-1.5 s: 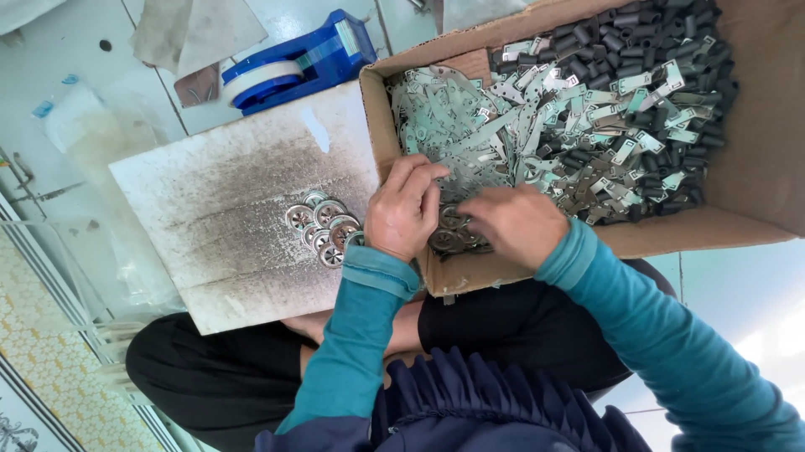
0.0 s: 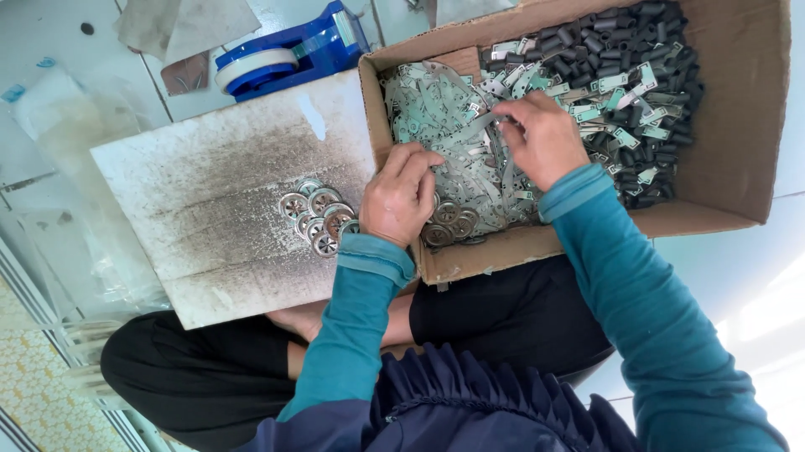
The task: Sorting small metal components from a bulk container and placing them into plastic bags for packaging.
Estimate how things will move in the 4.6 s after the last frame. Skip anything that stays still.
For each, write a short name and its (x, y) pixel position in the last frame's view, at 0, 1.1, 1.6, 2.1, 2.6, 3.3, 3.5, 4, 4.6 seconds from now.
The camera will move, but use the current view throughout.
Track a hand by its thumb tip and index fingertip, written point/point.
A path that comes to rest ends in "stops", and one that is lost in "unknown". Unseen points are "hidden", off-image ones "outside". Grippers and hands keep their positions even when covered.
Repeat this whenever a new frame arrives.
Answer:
spoked metal wheel: hidden (570, 137) (449, 189) (449, 189) hidden hidden hidden hidden hidden
small bunch of metal wheels: hidden hidden hidden hidden hidden (463, 222) (467, 226) (478, 224) (494, 221)
left hand: (424, 163)/(441, 162) (425, 164)/(441, 166) (425, 164)/(442, 165) (426, 163)/(441, 166) (469, 182)/(459, 149) (462, 188)/(460, 133) stops
right hand: (505, 125)/(495, 112) (577, 131)/(578, 119) (511, 157)/(499, 147) (503, 180)/(503, 182) (491, 228)/(464, 221) (477, 210)/(466, 198) (486, 207)/(485, 206) (479, 206)/(480, 213) (511, 228)/(503, 219)

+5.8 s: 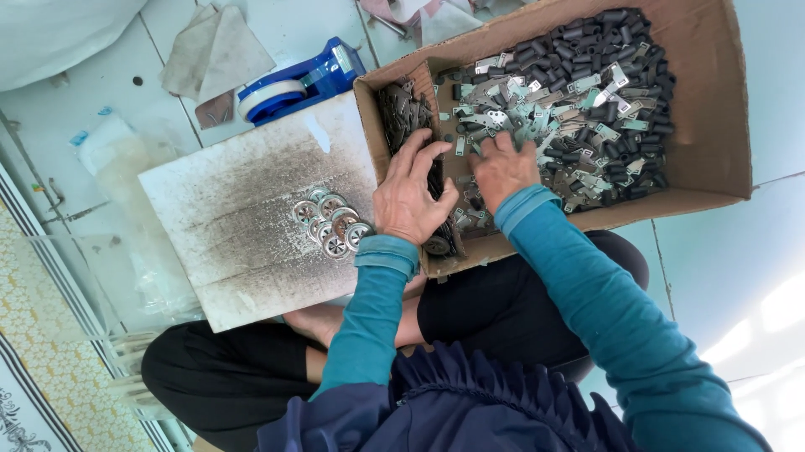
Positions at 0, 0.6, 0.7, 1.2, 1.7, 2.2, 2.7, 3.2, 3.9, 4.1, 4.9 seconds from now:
cardboard divider: (435, 144) (437, 144) (439, 144) (443, 142) (443, 142) (443, 144) (441, 143) (458, 150) (460, 159) stops
left hand: (449, 184)/(448, 148) (449, 185)/(449, 150) (449, 186)/(449, 149) (449, 182)/(447, 148) (450, 182)/(447, 147) (451, 182)/(448, 148) (453, 181)/(450, 148) (444, 177)/(451, 159) (430, 174)/(449, 159) (432, 175)/(448, 159) (394, 268)/(407, 258)
right hand: (489, 172)/(479, 163) (477, 141)/(475, 93) (488, 139)/(479, 103) (534, 194)/(520, 200) (474, 204)/(463, 183) (513, 199)/(508, 202) (466, 212)/(466, 208) (502, 203)/(503, 202) (491, 194)/(487, 184) (494, 194)/(492, 187) (496, 185)/(496, 173)

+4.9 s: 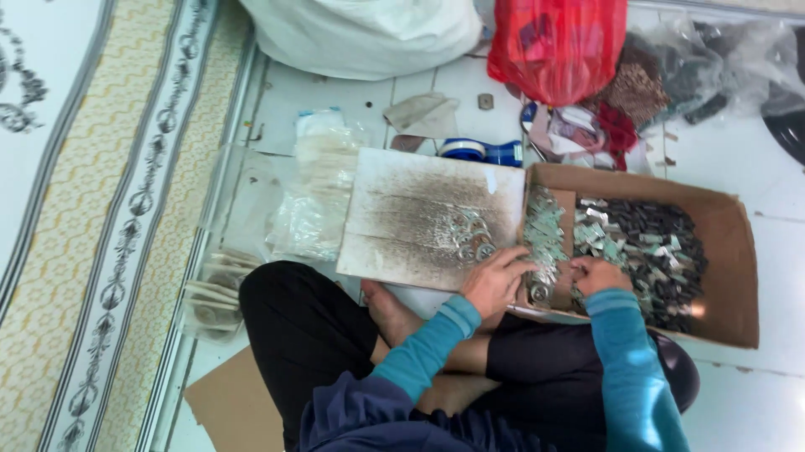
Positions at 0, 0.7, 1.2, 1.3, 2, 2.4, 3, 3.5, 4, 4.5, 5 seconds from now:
clear plastic bag: hidden hidden (297, 219) (296, 221) (307, 228) (351, 256) (390, 225) (384, 213) (397, 210) (409, 229) (405, 244)
spoked metal wheel: hidden (485, 255) (485, 255) (485, 255) (485, 255) (485, 255) (485, 255) (472, 241) (498, 256) (455, 242) (443, 262)
left hand: (520, 273)/(536, 267) (312, 223)/(314, 208) (297, 223)/(289, 210) (294, 222)/(290, 214) (287, 217)/(291, 230) (303, 219)/(295, 244) (395, 288)/(393, 257) (379, 248)/(388, 230) (399, 242)/(410, 225) (408, 247)/(413, 240) (398, 247)/(407, 243)
right hand: (577, 270)/(575, 266) (354, 230)/(349, 223) (348, 233)/(347, 226) (349, 234)/(347, 228) (360, 227)/(357, 206) (368, 274)/(373, 255) (405, 239)/(416, 255) (456, 227)/(460, 228) (487, 254)/(493, 246) (447, 235)/(444, 232) (438, 260)/(432, 261)

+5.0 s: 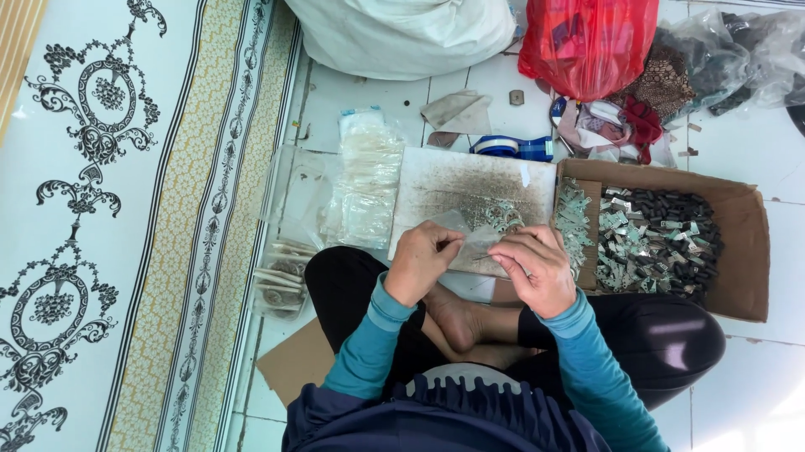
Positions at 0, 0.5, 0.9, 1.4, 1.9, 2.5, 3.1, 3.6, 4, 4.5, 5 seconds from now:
clear plastic bag: (465, 239) (470, 264) (473, 258) (466, 244) (469, 234) (485, 233) (476, 220) (482, 226) (477, 233) (483, 233) (483, 221)
spoked metal wheel: (501, 253) (493, 273) (509, 274) hidden hidden hidden hidden hidden hidden hidden hidden
spoked metal wheel: hidden hidden hidden hidden hidden hidden (509, 235) (529, 226) hidden hidden hidden
left hand: (457, 241)/(464, 237) (474, 256)/(476, 250) (463, 243)/(462, 242) (460, 235)/(460, 237) (460, 226)/(461, 228) (470, 224)/(470, 224) (468, 222)/(468, 223) (472, 224)/(471, 225) (461, 220)/(460, 219) (468, 221)/(467, 220) (466, 215)/(466, 214)
right hand: (497, 252)/(491, 252) (497, 267)/(491, 269) (520, 271)/(517, 270) (536, 208)/(532, 204) (515, 235)/(527, 223) (513, 231)/(508, 230) (502, 241)/(519, 225) (538, 224)/(541, 220) (531, 207)/(532, 202) (502, 238)/(510, 221) (522, 226)/(525, 224)

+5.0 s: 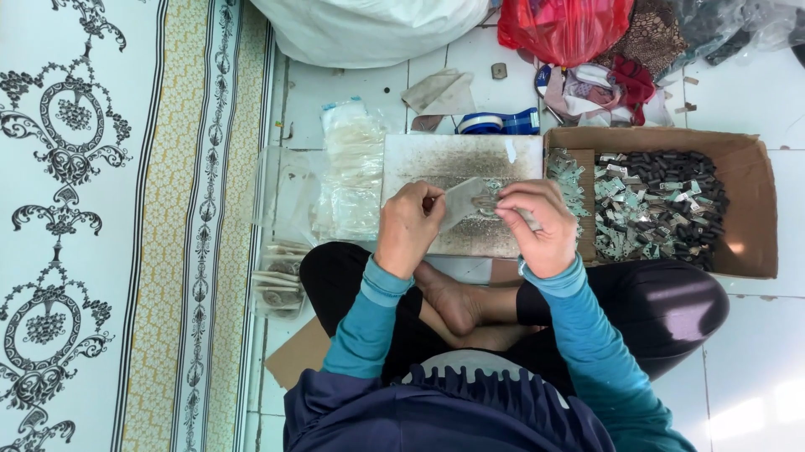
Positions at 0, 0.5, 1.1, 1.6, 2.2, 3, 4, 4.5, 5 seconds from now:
clear plastic bag: (458, 203) (436, 215) (461, 207) (440, 213) (473, 213) (461, 206) (447, 204) (457, 207) (449, 207)
spoked metal wheel: hidden hidden hidden (489, 203) (514, 196) hidden hidden hidden hidden
left hand: (440, 199)/(441, 198) (415, 191)/(418, 188) (438, 195)/(438, 196) (423, 191)/(425, 191) (455, 195)/(453, 198) (442, 190)/(446, 187) (428, 195)/(448, 182) (443, 208)/(458, 188) (429, 204)/(451, 179)
right hand: (495, 205)/(498, 203) (502, 205)/(510, 187) (501, 202)/(508, 194) (489, 212)/(489, 194) (519, 202)/(526, 198) (501, 207)/(511, 189) (490, 193)/(489, 178) (500, 200)/(502, 192) (501, 181)/(500, 172)

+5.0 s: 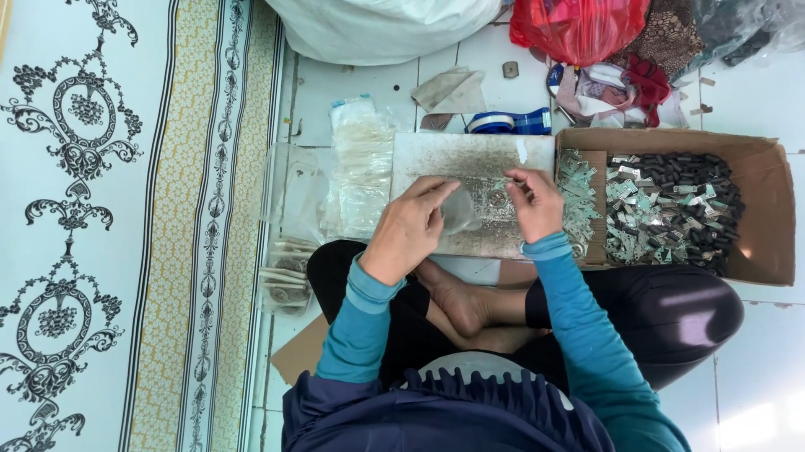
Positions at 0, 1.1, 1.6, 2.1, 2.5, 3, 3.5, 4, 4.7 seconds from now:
clear plastic bag: (458, 210) (459, 202) (459, 208) (463, 209) (447, 210) (442, 215) (450, 206) (437, 210) (436, 238)
spoked metal wheel: hidden hidden (502, 189) (505, 189) (469, 187) hidden hidden hidden hidden
left hand: (438, 206)/(460, 181) (437, 197)/(457, 174) (438, 202)/(458, 183) (438, 206)/(460, 186) (424, 202)/(443, 180) (407, 210)/(436, 180) (359, 207)/(356, 183) (368, 229)/(371, 210) (460, 224)/(460, 198)
right hand: (509, 183)/(508, 174) (497, 165)/(496, 155) (494, 195)/(503, 181) (497, 195)/(508, 183) (461, 192)/(478, 165) (425, 236)/(421, 202) (427, 220)/(436, 199) (438, 222)/(438, 213) (482, 263)/(458, 256)

